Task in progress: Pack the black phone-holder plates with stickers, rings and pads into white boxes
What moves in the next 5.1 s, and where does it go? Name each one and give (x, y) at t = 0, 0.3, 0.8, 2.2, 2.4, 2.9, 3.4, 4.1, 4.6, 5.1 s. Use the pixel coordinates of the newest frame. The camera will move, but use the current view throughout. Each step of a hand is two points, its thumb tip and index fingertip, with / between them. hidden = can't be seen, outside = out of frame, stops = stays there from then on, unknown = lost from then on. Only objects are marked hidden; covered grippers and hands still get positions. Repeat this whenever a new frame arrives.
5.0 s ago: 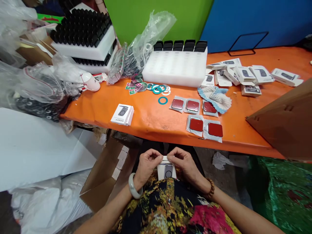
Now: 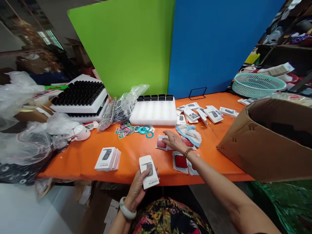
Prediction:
white phone-holder box: (149, 172) (148, 176) (147, 176) (164, 195) (163, 194) (163, 199) (162, 198) (163, 199) (163, 203) (162, 203)
red pad in clear sleeve: (161, 143) (162, 144) (160, 152) hidden hidden hidden hidden hidden hidden hidden
left hand: (151, 169)/(151, 165) (141, 167)/(149, 169) (141, 167)/(149, 170) (160, 187)/(167, 184) (162, 190)/(157, 177) (158, 188)/(158, 190) (158, 188)/(158, 193) (159, 187)/(156, 183) (159, 191)/(158, 192) (160, 194)/(158, 196)
right hand: (164, 141)/(162, 136) (163, 146)/(161, 140) (162, 150)/(159, 143) (164, 194)/(159, 188) (165, 187)/(162, 180) (164, 191)/(164, 188) (165, 189)/(165, 191) (163, 187)/(165, 184) (164, 191)/(164, 192) (163, 192)/(162, 194)

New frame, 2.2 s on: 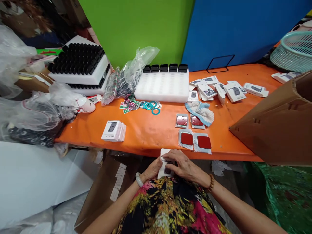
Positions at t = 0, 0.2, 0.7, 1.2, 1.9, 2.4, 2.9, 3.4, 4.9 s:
white phone-holder box: (166, 165) (165, 165) (164, 168) (164, 167) (165, 168) (165, 171) (164, 171) (162, 155) (132, 134)
white phone-holder box: (220, 91) (220, 91) (220, 91) (220, 91) (220, 91) (220, 91) (220, 91) (220, 91) (197, 93)
left hand: (164, 159)/(170, 157) (165, 162)/(160, 151) (161, 160)/(161, 161) (161, 160)/(161, 163) (162, 159)/(159, 155) (161, 162)/(160, 162) (163, 165)/(161, 166) (167, 164)/(160, 146) (160, 138)/(157, 132)
right hand: (167, 165)/(162, 159) (169, 159)/(165, 153) (167, 162)/(166, 160) (168, 161)/(168, 163) (167, 160)/(168, 157) (167, 162)/(166, 164) (166, 164)/(165, 165) (165, 150)/(165, 149) (198, 99)/(196, 104)

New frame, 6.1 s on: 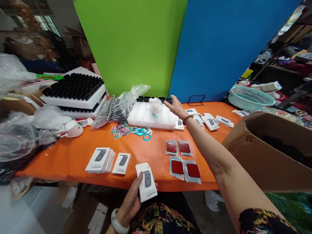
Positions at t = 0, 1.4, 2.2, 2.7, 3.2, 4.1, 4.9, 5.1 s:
white phone-holder box: (146, 183) (159, 196) (162, 202) (160, 204) (159, 206) (158, 209) (153, 183) (136, 168)
red pad in clear sleeve: (172, 148) (164, 171) hidden hidden hidden hidden hidden hidden
left hand: (144, 173)/(149, 174) (151, 177)/(165, 187) (159, 189)/(167, 194) (157, 201)/(154, 190) (158, 193)/(155, 195) (154, 193)/(153, 195) (156, 186)/(149, 168) (140, 168)/(135, 155)

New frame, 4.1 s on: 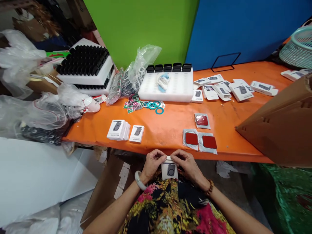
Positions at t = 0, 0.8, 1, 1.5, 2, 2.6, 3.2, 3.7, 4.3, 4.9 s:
white phone-holder box: (169, 168) (164, 149) (148, 136) (137, 130) (136, 133) stops
white phone-holder box: (197, 96) (197, 96) (197, 96) (196, 94) (196, 94) (171, 137) (163, 152) (164, 154) (173, 167) (176, 170)
red pad in clear sleeve: (191, 138) (191, 138) (191, 138) (191, 138) (191, 138) (191, 138) (189, 140) (183, 143) (178, 149) hidden
left hand: (166, 157)/(165, 158) (168, 152)/(161, 137) (152, 137)/(146, 126) (142, 130)/(136, 122) (155, 139)/(152, 130) (166, 133)/(168, 128) (159, 143)/(169, 147) (159, 144)/(171, 151) (166, 156)/(181, 160) (173, 167)/(184, 166)
right hand: (171, 156)/(172, 161) (167, 145)/(167, 144) (176, 121)/(176, 116) (190, 100)/(193, 96) (192, 96)/(198, 92) (175, 144)/(174, 131) (189, 140)/(188, 132) (183, 138)/(183, 132) (177, 148)/(174, 139) (177, 159)/(171, 157)

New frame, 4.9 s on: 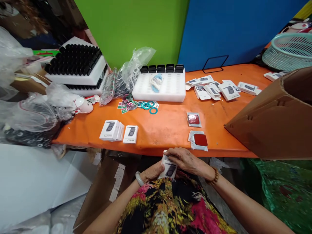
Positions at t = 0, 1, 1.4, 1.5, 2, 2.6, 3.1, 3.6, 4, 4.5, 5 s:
white phone-holder box: (169, 168) (162, 166) (163, 167) (164, 168) (163, 169) (162, 170) (162, 170) (162, 169) (143, 137) (130, 131) (129, 134)
white phone-holder box: (202, 93) (202, 93) (202, 93) (202, 93) (202, 93) (202, 93) (202, 93) (202, 93) (202, 93) (202, 89) (173, 144)
left hand: (165, 165)/(176, 164) (159, 164)/(157, 156) (160, 166)/(159, 160) (160, 166)/(160, 161) (158, 160)/(159, 165) (160, 163)/(158, 163) (159, 159)/(157, 160) (160, 161)/(160, 159) (147, 138)/(138, 126) (134, 130)/(130, 123) (174, 149)/(171, 139)
right hand: (169, 158)/(164, 156) (166, 162)/(166, 154) (164, 163)/(163, 163) (164, 164)/(162, 164) (165, 163)/(165, 165) (165, 164)/(164, 165) (164, 159)/(166, 162) (164, 161)/(164, 160) (167, 124)/(166, 119) (205, 95)/(200, 94) (179, 129)/(176, 133)

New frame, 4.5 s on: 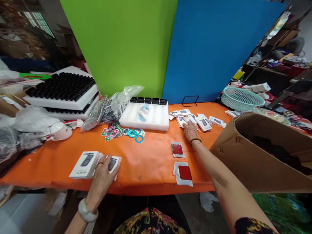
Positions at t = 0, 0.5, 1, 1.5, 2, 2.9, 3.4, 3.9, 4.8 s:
white phone-holder box: (183, 122) (158, 183) (152, 198) (152, 201) (154, 214) outside outside outside (150, 232)
red pad in clear sleeve: (185, 173) (185, 173) (185, 173) (182, 175) (163, 184) (153, 217) (156, 218) (156, 206) hidden
left hand: (117, 163)/(114, 155) (159, 189)/(157, 175) (157, 198)/(157, 191) (155, 193)/(158, 191) (160, 209)/(164, 208) (148, 216)/(162, 222) outside/(160, 217) (146, 230)/(160, 207) outside/(146, 204)
right hand: (186, 127)/(182, 125) (163, 165)/(161, 169) (185, 174)/(178, 162) (180, 172)/(180, 165) (163, 178)/(163, 173) (147, 214)/(151, 204) (155, 212)/(156, 206) (157, 198)/(153, 189) (149, 222)/(148, 214)

